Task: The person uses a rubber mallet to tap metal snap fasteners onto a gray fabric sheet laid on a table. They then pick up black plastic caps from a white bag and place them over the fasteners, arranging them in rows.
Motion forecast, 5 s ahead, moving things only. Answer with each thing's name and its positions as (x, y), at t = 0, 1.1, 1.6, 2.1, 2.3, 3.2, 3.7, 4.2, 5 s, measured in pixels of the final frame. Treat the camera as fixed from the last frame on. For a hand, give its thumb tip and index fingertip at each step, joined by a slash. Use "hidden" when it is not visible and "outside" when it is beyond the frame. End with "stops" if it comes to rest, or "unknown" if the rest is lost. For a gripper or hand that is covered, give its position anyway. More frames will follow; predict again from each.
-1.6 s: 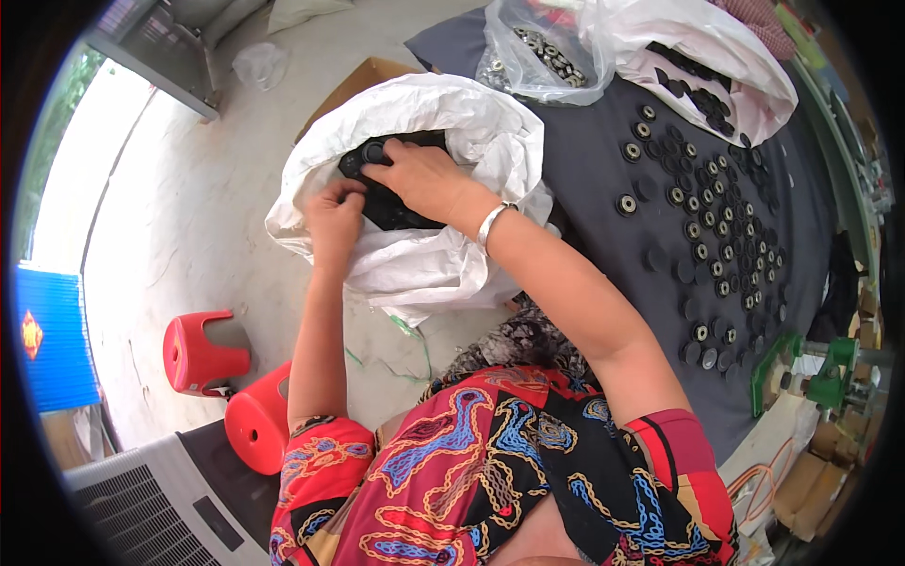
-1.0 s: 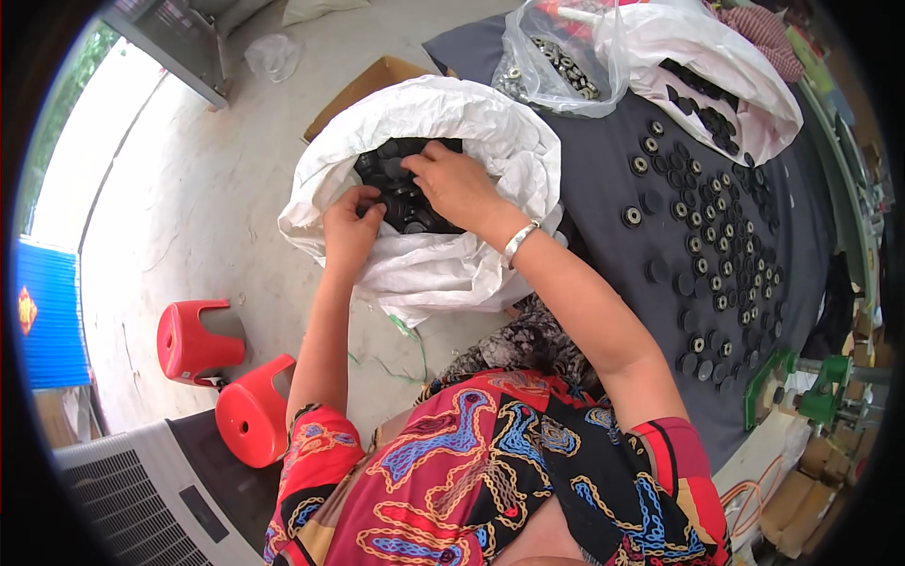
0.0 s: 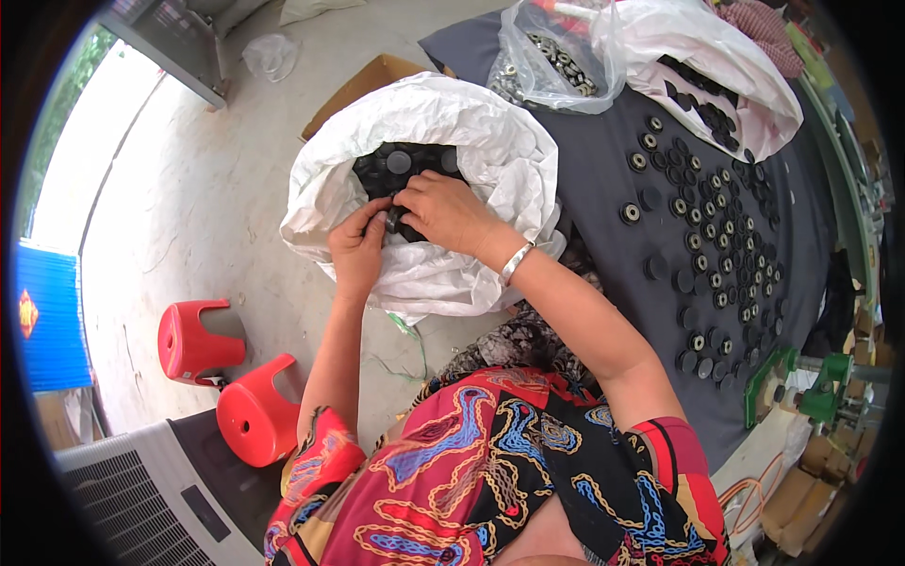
handful of black plastic caps: hidden (375, 213) (359, 226) hidden hidden hidden hidden hidden (470, 266)
left hand: (384, 217)/(384, 202) (365, 218)/(376, 201) (350, 211)/(361, 198) (394, 169)/(381, 155) (387, 159)/(371, 141) (363, 128)/(360, 121) (364, 124)/(363, 117) (384, 158)/(375, 148) (466, 211)/(482, 221)
right hand: (408, 219)/(405, 207) (428, 239)/(422, 221) (418, 232)/(405, 218) (431, 182)/(425, 175) (435, 166)/(421, 153) (406, 161)/(406, 146) (396, 122)/(392, 106) (400, 133)/(404, 117) (477, 213)/(480, 193)

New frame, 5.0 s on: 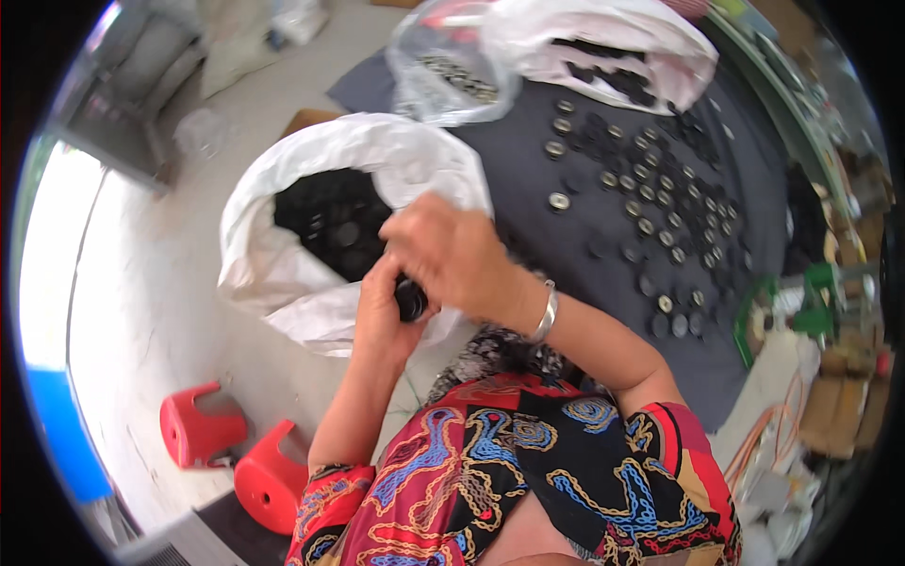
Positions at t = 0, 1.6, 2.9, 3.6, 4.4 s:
handful of black plastic caps: (410, 299) (587, 331) (572, 318) (583, 349) (591, 339)
black plastic cap: hidden (701, 365) (656, 296) (667, 290) (667, 290)
left hand: (391, 250)/(410, 254) (597, 298)/(607, 304) (578, 284)/(588, 289) (593, 291)/(606, 315) (604, 300)/(617, 316)
right hand: (394, 251)/(391, 233) (695, 372)/(707, 355) (657, 312)/(655, 288) (592, 333)/(600, 324) (695, 371)/(703, 358)

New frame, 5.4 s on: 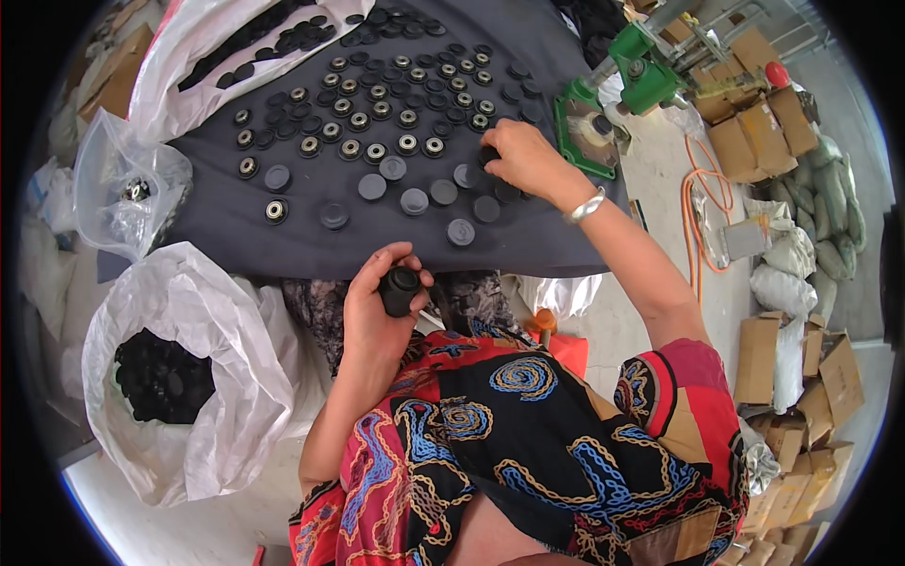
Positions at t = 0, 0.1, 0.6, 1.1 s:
right hand: (495, 167)/(488, 143) (476, 180)/(470, 149) (417, 295)/(399, 264) (420, 272)/(405, 239)

